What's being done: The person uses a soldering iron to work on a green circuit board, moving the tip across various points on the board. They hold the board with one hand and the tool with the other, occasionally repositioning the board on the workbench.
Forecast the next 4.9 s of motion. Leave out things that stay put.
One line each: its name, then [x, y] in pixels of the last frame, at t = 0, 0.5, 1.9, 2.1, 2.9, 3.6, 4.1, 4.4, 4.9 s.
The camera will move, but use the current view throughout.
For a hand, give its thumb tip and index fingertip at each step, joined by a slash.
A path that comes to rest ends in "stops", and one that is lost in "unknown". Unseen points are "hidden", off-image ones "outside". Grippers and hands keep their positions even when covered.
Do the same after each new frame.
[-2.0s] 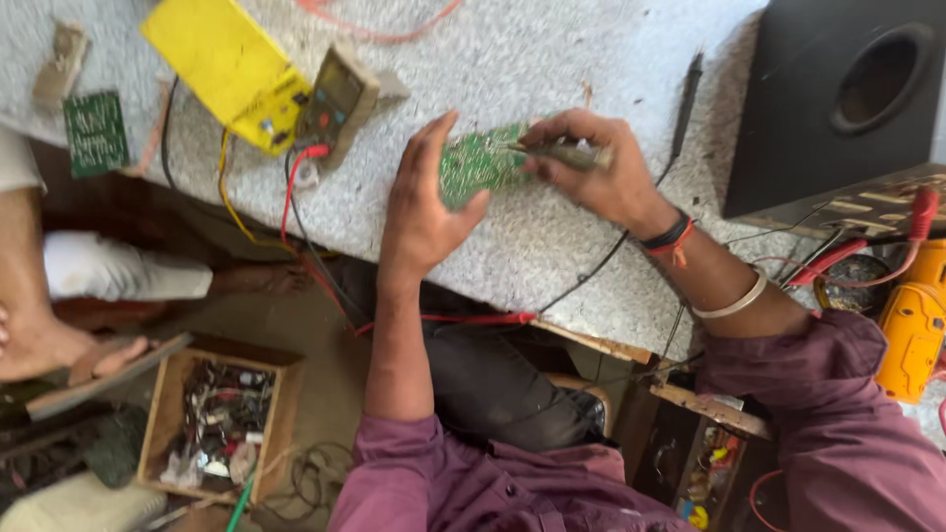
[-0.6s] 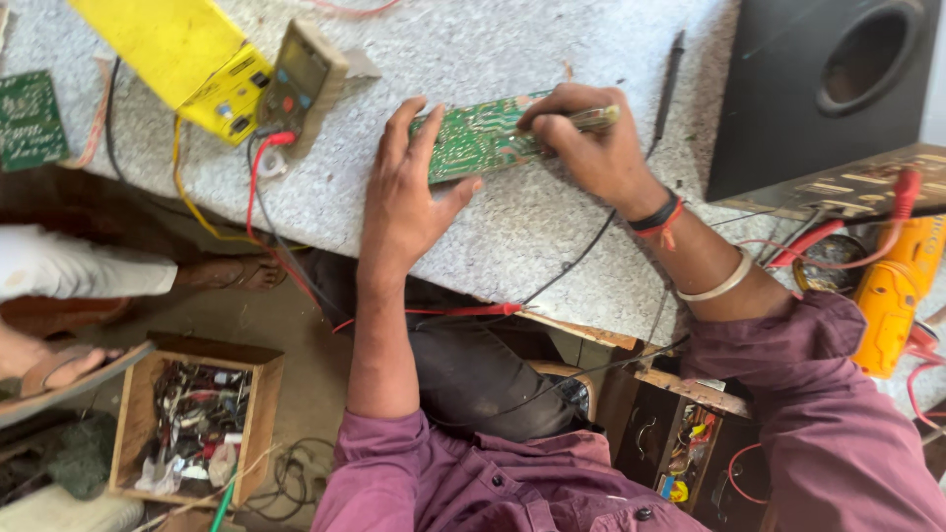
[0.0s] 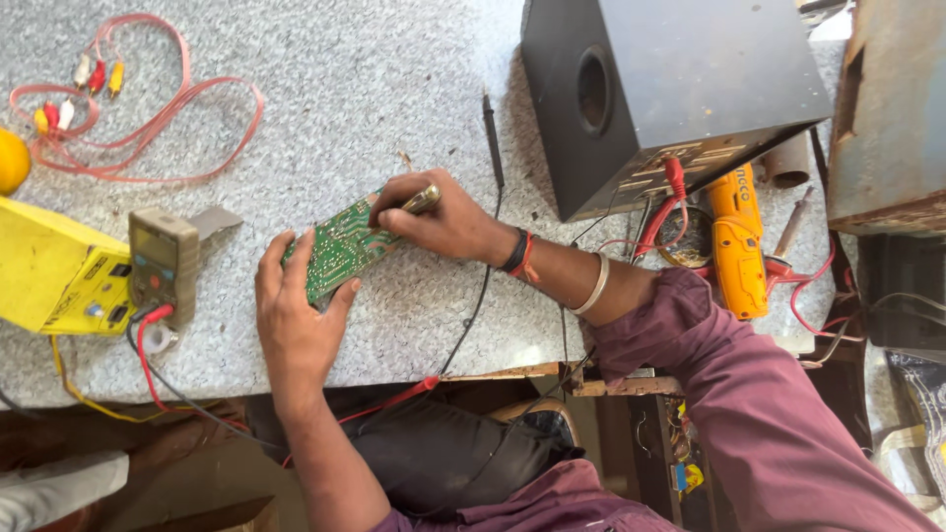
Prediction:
long green circuit board: [343, 245] [384, 138] [480, 151] [486, 174] [488, 246] [492, 271] [487, 277] [482, 278] [475, 274]
thin screwdriver-like tool with translucent handle: [406, 207] [446, 97] [540, 110] [543, 139] [545, 213] [548, 237] [545, 243] [538, 248] [532, 247]
left hand: [359, 283]/[308, 232] [394, 176]/[348, 121] [492, 191]/[438, 133] [499, 216]/[447, 158] [498, 284]/[446, 232] [501, 309]/[450, 259] [496, 315]/[446, 266] [489, 316]/[440, 268] [485, 314]/[433, 263]
right hand: [390, 217]/[377, 217] [429, 108]/[417, 113] [514, 130]/[503, 129] [519, 156]/[510, 156] [516, 233]/[508, 228] [520, 261]/[512, 256] [517, 264]/[508, 259] [514, 266]/[504, 263] [506, 268]/[498, 260]

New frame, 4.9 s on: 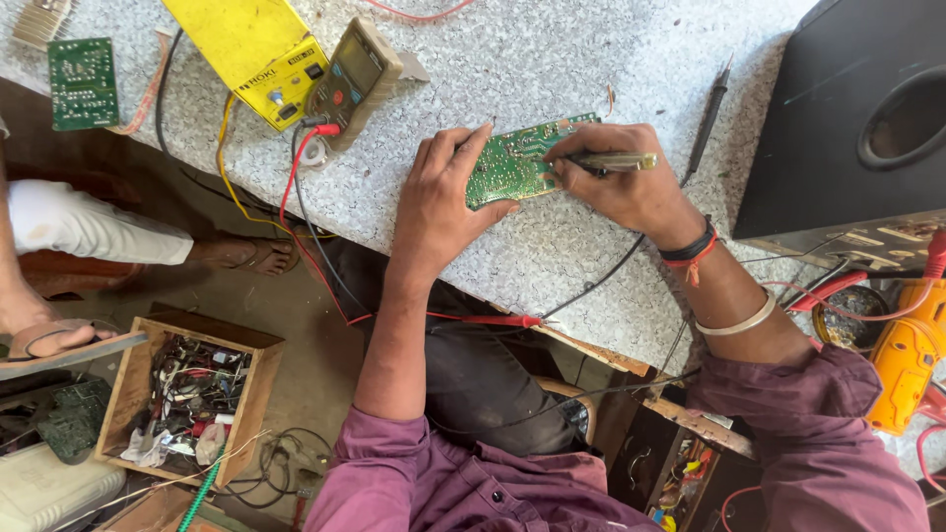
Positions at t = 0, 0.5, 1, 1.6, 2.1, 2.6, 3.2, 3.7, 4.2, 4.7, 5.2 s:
long green circuit board: [525, 161] [525, 160] [521, 165] [515, 167] [502, 188] [497, 200] [504, 194] [507, 186] [504, 184] [501, 185] [494, 186]
thin screwdriver-like tool with translucent handle: [602, 161] [603, 163] [599, 172] [594, 173] [576, 195] [572, 209] [581, 206] [583, 199] [579, 189] [575, 185] [569, 191]
left hand: [512, 211]/[488, 123] [512, 209]/[487, 122] [510, 214]/[484, 128] [502, 216]/[477, 128] [490, 237]/[462, 152] [486, 249]/[458, 165] [492, 240]/[468, 158] [495, 235]/[469, 152] [495, 232]/[467, 149] [491, 233]/[462, 150] [484, 236]/[456, 151]
right hand: [561, 170]/[556, 158] [563, 175]/[559, 162] [560, 184]/[551, 171] [555, 188]/[544, 171] [533, 207]/[526, 190] [532, 222]/[523, 207] [541, 218]/[532, 202] [543, 208]/[533, 195] [541, 202]/[536, 184] [531, 198]/[532, 183] [526, 203]/[524, 189]

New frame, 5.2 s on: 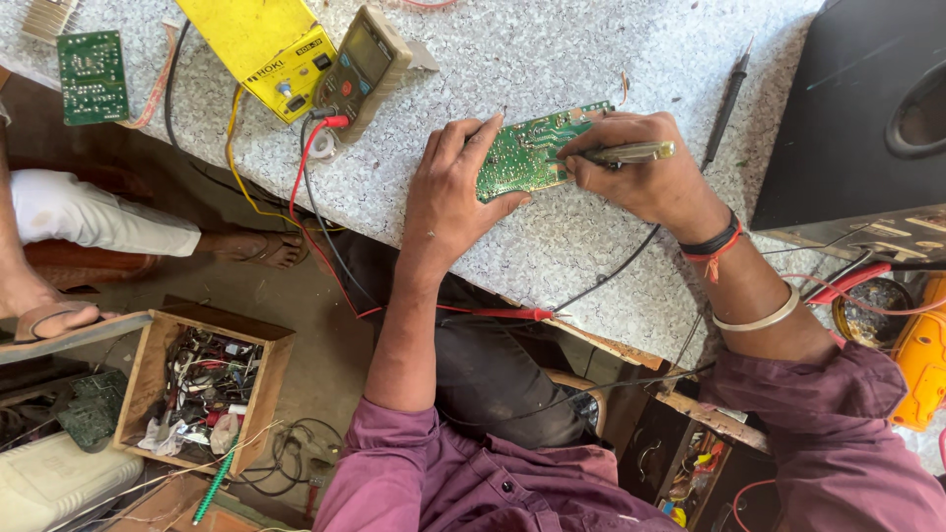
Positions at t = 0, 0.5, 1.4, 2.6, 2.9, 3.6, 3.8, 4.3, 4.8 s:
long green circuit board: [537, 151] [538, 150] [531, 155] [519, 142] [511, 137] [504, 143] [500, 148] [506, 162] [451, 134]
thin screwdriver-like tool with translucent handle: [616, 154] [616, 152] [608, 153] [578, 178] [573, 177] [573, 181] [567, 191] [571, 194] [560, 191]
left hand: [524, 204]/[498, 114] [526, 203]/[500, 112] [522, 200]/[493, 114] [521, 190]/[472, 113] [511, 185]/[465, 109] [505, 192]/[457, 117] [500, 199]/[453, 123] [499, 211]/[462, 132] [444, 174]/[378, 100]
right hand: [570, 167]/[568, 153] [569, 162]/[567, 149] [560, 159]/[560, 140] [543, 181]/[543, 163] [532, 179]/[533, 162] [527, 182]/[525, 162] [520, 193]/[518, 174] [521, 183]/[520, 170] [511, 203]/[510, 151]

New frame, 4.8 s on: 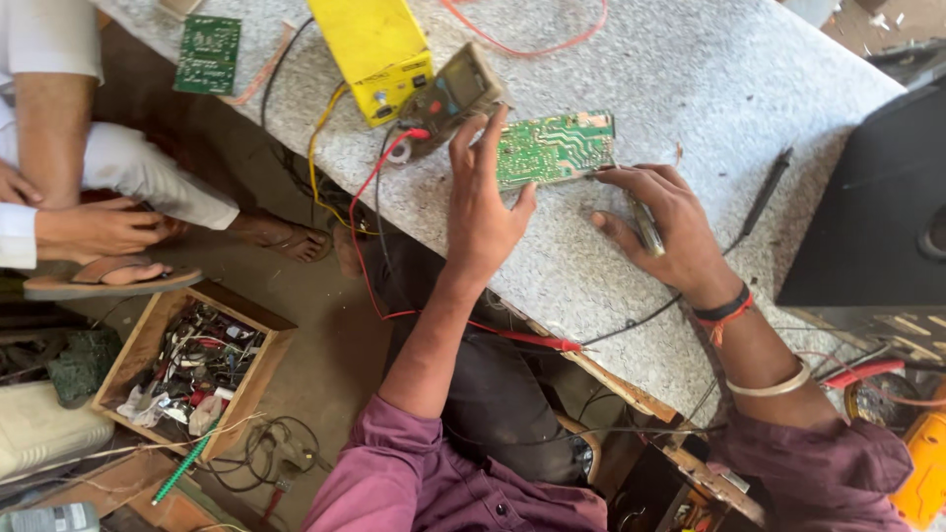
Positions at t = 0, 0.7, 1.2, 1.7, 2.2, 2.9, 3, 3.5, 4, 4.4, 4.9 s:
long green circuit board: [553, 151] [573, 159] [601, 198] [573, 177] [558, 192] [566, 195] [567, 198] [572, 197] [579, 207] stops
thin screwdriver-like tool with translucent handle: [643, 219] [672, 195] [684, 176] [654, 201] [639, 229] [639, 224] [640, 223] [697, 206] [663, 220] [663, 228] [653, 236]
left hand: [533, 187]/[500, 109] [550, 199]/[527, 119] [566, 227]/[557, 135] [561, 173]/[526, 94] [551, 196]/[528, 115] [559, 203]/[540, 123] [560, 195]/[542, 122] [559, 184]/[509, 107] [562, 203]/[539, 142] stops
right hand: [595, 221]/[604, 175] [641, 181]/[652, 146] [638, 182]/[678, 129] [613, 207]/[617, 174] [600, 238]/[597, 202] [618, 239]/[602, 203] [624, 237]/[603, 203] [680, 185]/[646, 175] [638, 219]/[630, 209] [635, 225]/[632, 216] [621, 232]/[620, 221]

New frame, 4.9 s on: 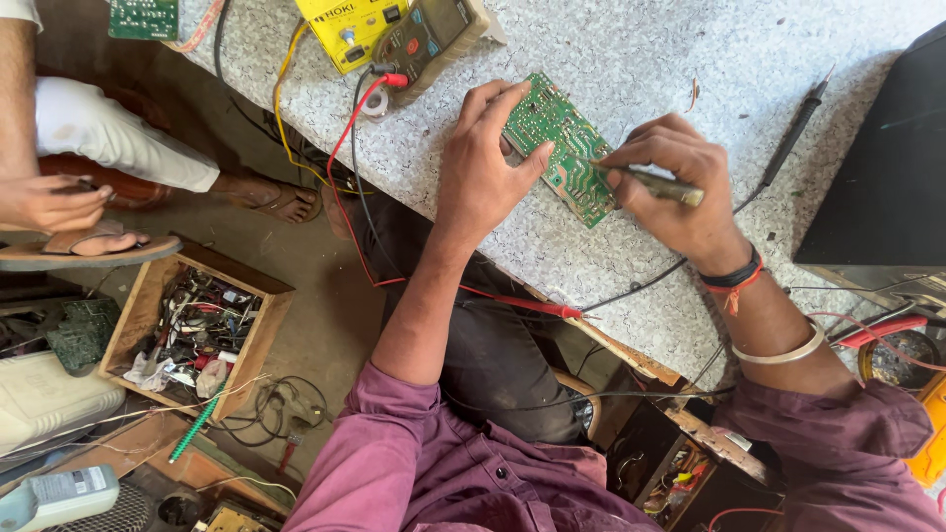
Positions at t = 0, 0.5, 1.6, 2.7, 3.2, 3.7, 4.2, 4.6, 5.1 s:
long green circuit board: [565, 149] [563, 151] [559, 157] [561, 162] stops
thin screwdriver-like tool with translucent handle: [646, 179] [638, 194] stops
left hand: [549, 149]/[525, 84] [550, 151]/[527, 83] [546, 157]/[523, 92] [545, 160]/[524, 98] [546, 161]/[526, 100] stops
right hand: [612, 175]/[611, 163] [611, 186]/[607, 173] [607, 190]/[606, 176] [609, 195]/[607, 184] [613, 190]/[611, 179] [608, 198]/[604, 181] [595, 200]/[605, 181] [595, 196]/[596, 176] [592, 197]/[593, 176]

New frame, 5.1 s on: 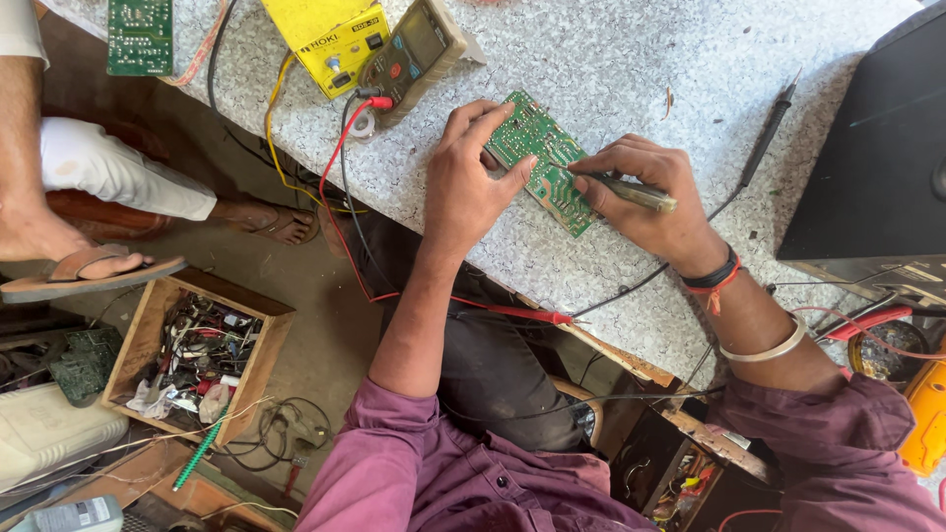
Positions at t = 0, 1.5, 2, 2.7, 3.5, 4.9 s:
thin screwdriver-like tool with translucent handle: [619, 188] [617, 203] [614, 205] [597, 208] [597, 197] [586, 204]
left hand: [533, 163]/[511, 105] [531, 167]/[508, 109] [532, 165]/[510, 109] [534, 166]/[509, 110] [528, 172]/[509, 116] [528, 178]/[504, 129]
right hand: [578, 188]/[577, 168] [575, 202]/[573, 181] [575, 205]/[571, 183] [554, 243]/[565, 195] [553, 237]/[563, 175] [554, 250]/[552, 175]

